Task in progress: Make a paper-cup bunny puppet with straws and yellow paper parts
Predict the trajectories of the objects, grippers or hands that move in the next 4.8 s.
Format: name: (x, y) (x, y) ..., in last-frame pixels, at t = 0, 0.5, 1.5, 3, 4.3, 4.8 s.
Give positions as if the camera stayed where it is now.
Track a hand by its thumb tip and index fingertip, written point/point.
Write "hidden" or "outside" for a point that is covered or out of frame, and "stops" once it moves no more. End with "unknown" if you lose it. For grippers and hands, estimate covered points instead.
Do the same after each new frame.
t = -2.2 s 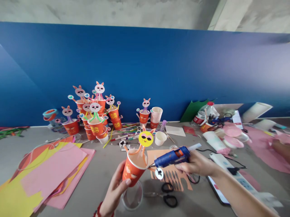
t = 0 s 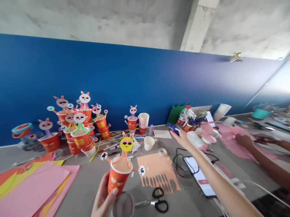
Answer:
orange paper-cup bunny puppet with yellow face: (120, 175) (113, 177) (117, 175) (123, 179) (126, 175) (126, 176)
blue hot glue gun: (174, 129) (168, 138) hidden (163, 140) stops
left hand: (114, 185)/(109, 171) (112, 186)/(106, 168) (114, 187)/(108, 168) (117, 193)/(118, 171) (121, 191)/(118, 169) (121, 192)/(118, 168)
right hand: (171, 133)/(170, 133) (170, 141)/(171, 137) unknown

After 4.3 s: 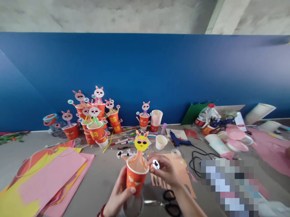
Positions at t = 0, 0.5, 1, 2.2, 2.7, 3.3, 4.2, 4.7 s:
orange paper-cup bunny puppet with yellow face: (137, 173) (137, 174) (137, 176) (138, 178) (139, 182) (140, 187) (139, 194) (139, 195)
left hand: (131, 187)/(129, 164) (131, 188)/(128, 164) (130, 189)/(130, 164) (131, 196)/(132, 167) (133, 207)/(136, 170) (124, 179)/(131, 162) (126, 187)/(129, 181) (127, 184)/(129, 182)
right hand: (150, 170)/(149, 166) (150, 171)/(149, 167) (150, 176)/(149, 172) (151, 176)/(150, 173) (153, 180)/(153, 177) (152, 185)/(151, 182) (151, 184)/(150, 182) (150, 184)/(149, 182)

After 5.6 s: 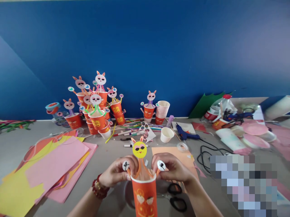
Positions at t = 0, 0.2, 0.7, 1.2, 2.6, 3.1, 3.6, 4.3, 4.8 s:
orange paper-cup bunny puppet with yellow face: (144, 188) (143, 188) (141, 180) (142, 172) (141, 171) (141, 172) (142, 173) (142, 167) (143, 165)
left hand: (132, 178)/(133, 176) (131, 177)/(133, 175) (128, 172)/(136, 154) (124, 154)/(125, 151) (127, 161)/(130, 160) (128, 160)/(129, 160) (126, 160)/(128, 160) (122, 149)/(124, 161) unknown
right hand: (156, 178)/(155, 175) (156, 178)/(155, 175) (156, 174)/(155, 171) (154, 168)/(155, 167) (152, 168)/(153, 168) (153, 166)/(154, 167) (154, 166)/(155, 165) (155, 163)/(156, 163) (156, 163)/(157, 163)

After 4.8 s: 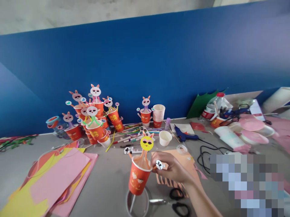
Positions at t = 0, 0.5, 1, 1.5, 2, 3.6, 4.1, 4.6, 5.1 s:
orange paper-cup bunny puppet with yellow face: (140, 173) (138, 178) (142, 173) (141, 174) (141, 175) (133, 178) (149, 149) (134, 180) (138, 169)
right hand: (153, 170)/(154, 169) (150, 173)/(151, 172) (154, 168)/(155, 167) (154, 170)/(154, 169) (155, 171)/(155, 172) (148, 175)/(149, 173) (162, 154)/(163, 152) (148, 178)/(150, 178) (146, 176)/(145, 176)

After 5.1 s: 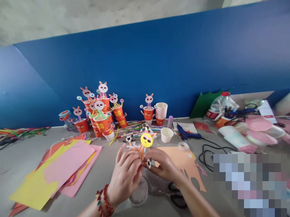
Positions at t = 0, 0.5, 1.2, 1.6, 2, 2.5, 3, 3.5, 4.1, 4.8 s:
orange paper-cup bunny puppet with yellow face: (138, 157) (138, 154) (135, 162) (135, 162) (133, 162) (133, 163) (126, 156) (131, 164) (131, 164) (132, 168)
left hand: (141, 165)/(144, 164) (141, 161)/(143, 162) (138, 161)/(140, 162) (138, 162)/(139, 162) (134, 159)/(135, 159) (136, 159)/(136, 159) (129, 156)/(130, 158) (133, 165)/(137, 168) (114, 161)/(114, 145) (130, 176)/(139, 160)
right hand: (146, 163)/(145, 163) (147, 159)/(145, 161) (143, 160)/(144, 162) (142, 160)/(143, 162) (142, 162)/(144, 161) (149, 154)/(151, 157) (183, 135)/(185, 133) (140, 164)/(140, 167) (145, 163)/(143, 166) (144, 162)/(143, 165)

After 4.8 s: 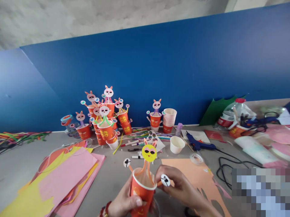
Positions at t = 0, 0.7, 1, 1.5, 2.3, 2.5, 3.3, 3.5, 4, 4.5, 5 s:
orange paper-cup bunny puppet with yellow face: (143, 189) (145, 191) (145, 190) (145, 191) (145, 192) (145, 192) (146, 194) (147, 194) (147, 196) stops
left hand: (142, 202)/(150, 178) (143, 202)/(154, 182) (144, 204)/(153, 178) (143, 203)/(155, 183) (142, 196)/(156, 193) (142, 197)/(157, 191) (146, 209)/(157, 196) (146, 210)/(157, 193) (146, 215)/(155, 181) stops

